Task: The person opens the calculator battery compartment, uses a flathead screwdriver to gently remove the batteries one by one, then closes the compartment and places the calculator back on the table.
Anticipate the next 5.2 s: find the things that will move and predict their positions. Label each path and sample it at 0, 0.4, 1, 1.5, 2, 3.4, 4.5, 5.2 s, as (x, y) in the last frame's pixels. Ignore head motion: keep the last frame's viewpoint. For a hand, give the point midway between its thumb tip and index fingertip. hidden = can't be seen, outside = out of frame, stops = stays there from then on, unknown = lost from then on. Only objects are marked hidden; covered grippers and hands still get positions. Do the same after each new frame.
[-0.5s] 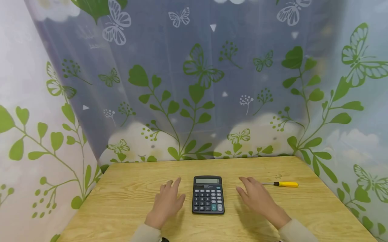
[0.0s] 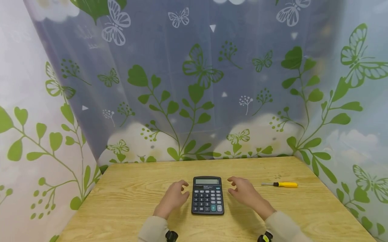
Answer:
left hand: (189, 185) (191, 184) (191, 185) (192, 186) (192, 186) (193, 185) (197, 182) (196, 182)

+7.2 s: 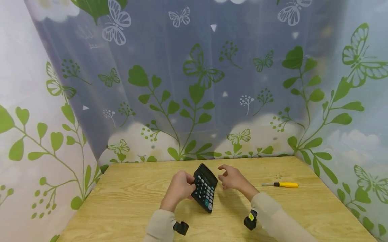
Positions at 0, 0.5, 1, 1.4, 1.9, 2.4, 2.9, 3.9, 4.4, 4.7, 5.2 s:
black desktop calculator: (205, 188) (205, 189) (207, 192) (210, 194) (212, 194) (214, 193) (216, 192) (216, 193) (215, 196) (215, 196) (217, 199)
left hand: (195, 180) (197, 181) (200, 186) (200, 182) (204, 183) (208, 185) (210, 188) (211, 188) (214, 187) (209, 180) (206, 181)
right hand: (216, 171) (211, 165) (208, 164) (208, 168) (209, 172) (212, 173) (214, 173) (217, 175) (220, 176) (221, 177) (221, 180)

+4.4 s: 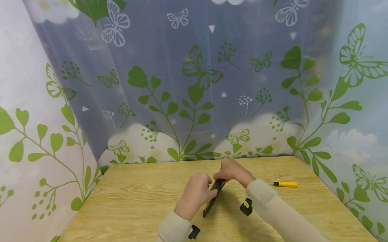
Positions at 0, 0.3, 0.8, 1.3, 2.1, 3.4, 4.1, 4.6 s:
black desktop calculator: (214, 196) (214, 196) (217, 199) (220, 200) (222, 199) (219, 199) (218, 201) (216, 201)
left hand: (213, 187) (208, 180) (205, 181) (206, 181) (209, 180) (204, 181) stops
right hand: (219, 176) (220, 177) (221, 180) (224, 180) (225, 182) (224, 184) (221, 185) (221, 178)

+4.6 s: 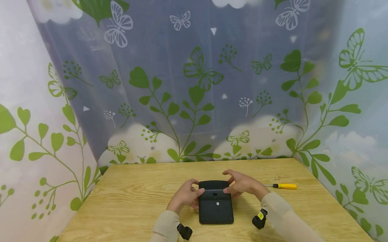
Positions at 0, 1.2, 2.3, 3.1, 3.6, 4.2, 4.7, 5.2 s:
left hand: (202, 183) (200, 183) (200, 185) (200, 187) stops
right hand: (221, 180) (222, 183) (222, 184) (222, 187) stops

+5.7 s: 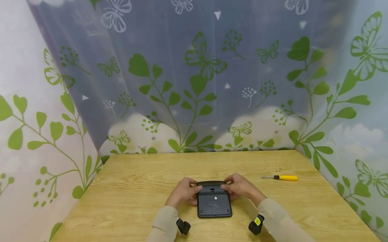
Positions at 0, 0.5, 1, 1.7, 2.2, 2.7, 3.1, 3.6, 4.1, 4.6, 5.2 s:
right hand: (222, 181) (222, 181) (222, 181) (222, 182) (222, 181) (220, 182) (218, 182) (213, 184) stops

